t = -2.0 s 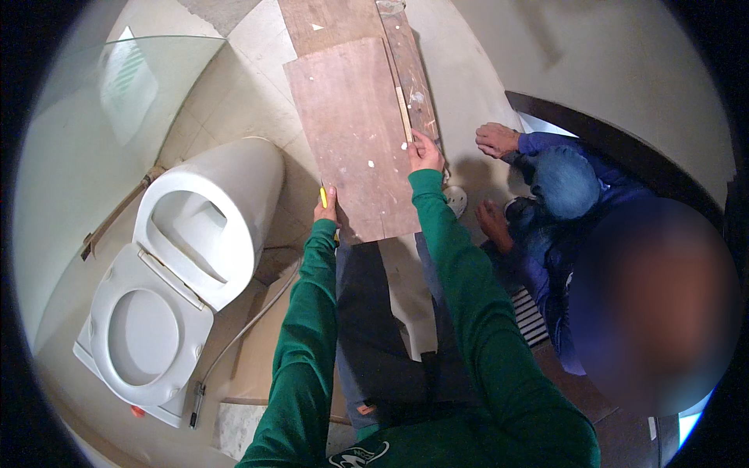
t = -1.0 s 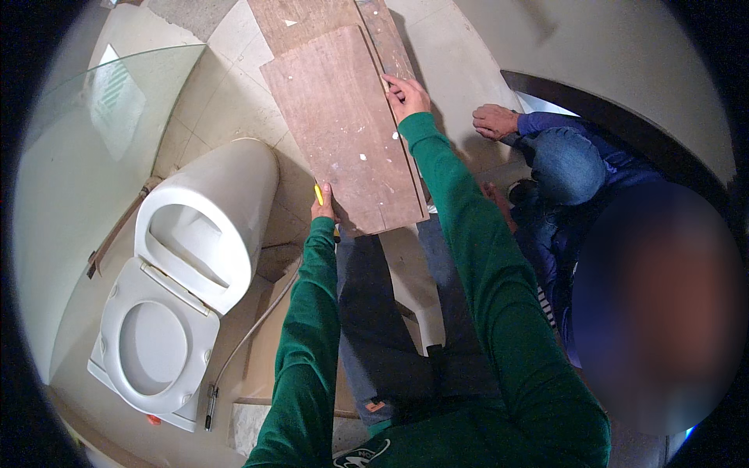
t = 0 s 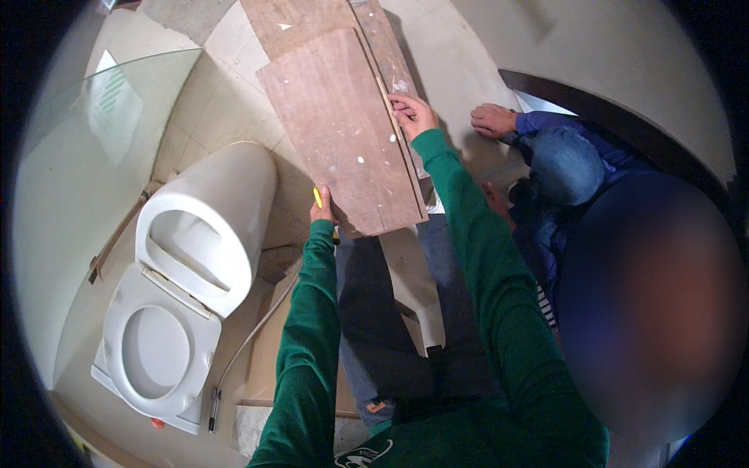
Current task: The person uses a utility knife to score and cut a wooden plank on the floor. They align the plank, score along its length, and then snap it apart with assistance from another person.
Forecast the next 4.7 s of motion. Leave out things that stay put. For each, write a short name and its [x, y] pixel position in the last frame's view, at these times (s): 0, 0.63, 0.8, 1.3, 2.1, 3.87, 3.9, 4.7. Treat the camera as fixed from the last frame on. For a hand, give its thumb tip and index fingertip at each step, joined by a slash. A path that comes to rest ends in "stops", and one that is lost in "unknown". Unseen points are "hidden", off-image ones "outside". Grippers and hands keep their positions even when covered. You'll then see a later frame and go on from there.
yellow utility knife: [318, 199] [315, 199] [314, 199] [311, 199] [311, 198] [287, 195] [287, 192] [294, 188]
left hand: [325, 186]/[328, 199] [322, 185]/[327, 200] [321, 185]/[324, 199] [318, 185]/[322, 201] [318, 184]/[321, 198] [290, 182]/[297, 191] [291, 181]/[298, 190] [298, 177]/[304, 186]
right hand: [395, 111]/[389, 94] [394, 127]/[394, 107] [394, 127]/[397, 118] [394, 126]/[396, 125] [386, 165]/[397, 144] [378, 89]/[374, 77] stops

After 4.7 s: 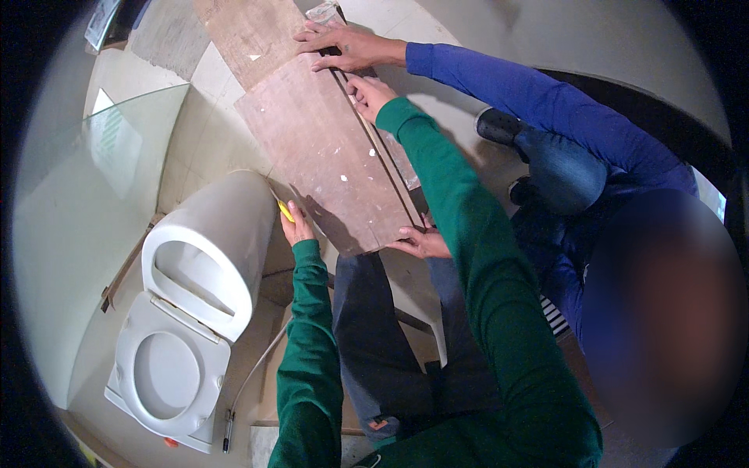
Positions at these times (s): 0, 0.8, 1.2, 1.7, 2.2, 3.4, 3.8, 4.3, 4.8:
yellow utility knife: [287, 212] [292, 211] [294, 210] [310, 221] [305, 232] [308, 235] [305, 232] [390, 192] [405, 151]
left hand: [289, 201]/[297, 209] [296, 201]/[299, 206] [299, 199]/[300, 204] [315, 213]/[312, 219] [310, 225]/[306, 232] [314, 228]/[310, 233] [309, 224]/[307, 233] [363, 185]/[367, 166] [344, 112]/[323, 96]
right hand: [357, 104]/[353, 93] [357, 104]/[351, 95] [355, 105]/[350, 94] [385, 154]/[385, 141] [385, 156]/[377, 142] [384, 152]/[381, 145] [393, 154]/[400, 137] [389, 210]/[398, 181] [403, 163]/[410, 152]

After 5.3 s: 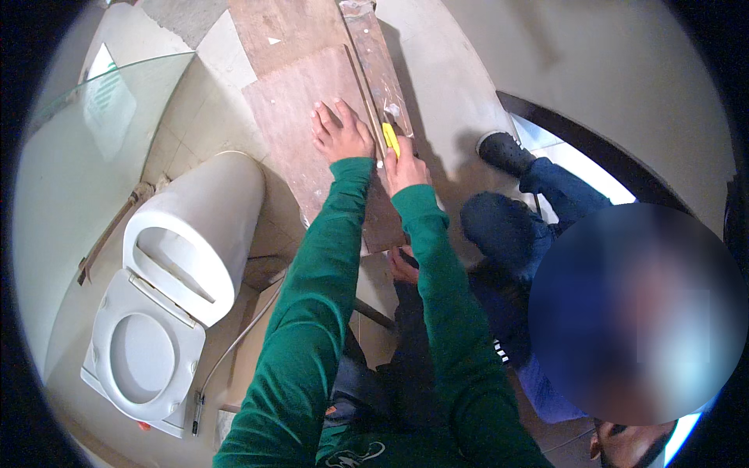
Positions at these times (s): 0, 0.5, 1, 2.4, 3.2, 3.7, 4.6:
yellow utility knife: [391, 139] [381, 129] [375, 131] [391, 189] [379, 123] [370, 123] [394, 204]
right hand: [389, 150]/[399, 140] [379, 141]/[385, 130] [375, 143]/[382, 135] [390, 201]/[396, 192] [375, 128]/[384, 123] [367, 129]/[378, 126] [392, 207]/[399, 207]

